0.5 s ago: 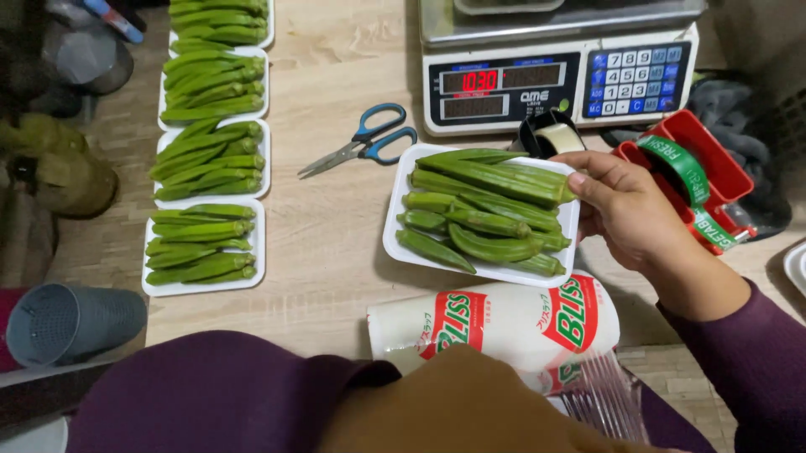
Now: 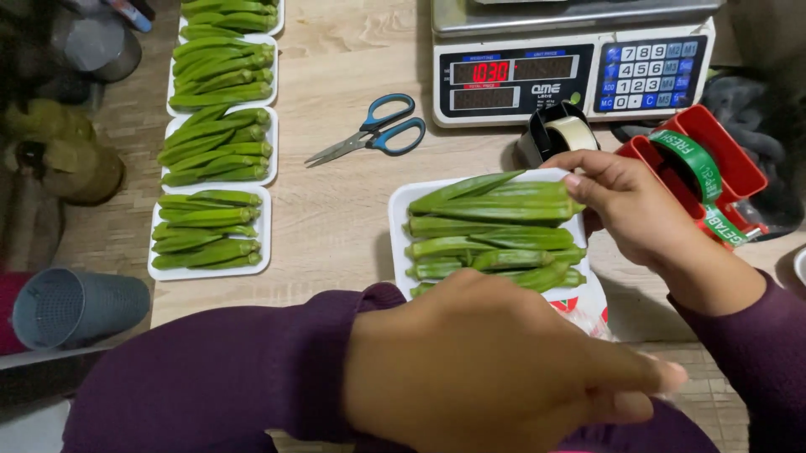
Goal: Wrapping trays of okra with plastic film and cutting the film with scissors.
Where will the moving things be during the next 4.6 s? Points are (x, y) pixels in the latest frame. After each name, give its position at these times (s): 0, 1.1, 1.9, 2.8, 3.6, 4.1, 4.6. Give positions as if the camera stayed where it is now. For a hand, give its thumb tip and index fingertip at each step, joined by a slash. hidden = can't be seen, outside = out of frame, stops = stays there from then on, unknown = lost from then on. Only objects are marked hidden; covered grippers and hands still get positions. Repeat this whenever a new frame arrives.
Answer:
white foam tray of okra: (491, 237) (478, 268) stops
roll of Bliss plastic film: (573, 310) (481, 343) (478, 338) (481, 343) (490, 336) stops
left hand: (627, 402)/(670, 373) (479, 160)/(478, 166) (470, 158)/(489, 162) (475, 177)/(491, 181) (437, 182)/(425, 197) unknown
right hand: (564, 179)/(542, 174) (551, 207)/(527, 200) (592, 146)/(595, 161) (578, 106)/(580, 125) (562, 139)/(563, 148) unknown

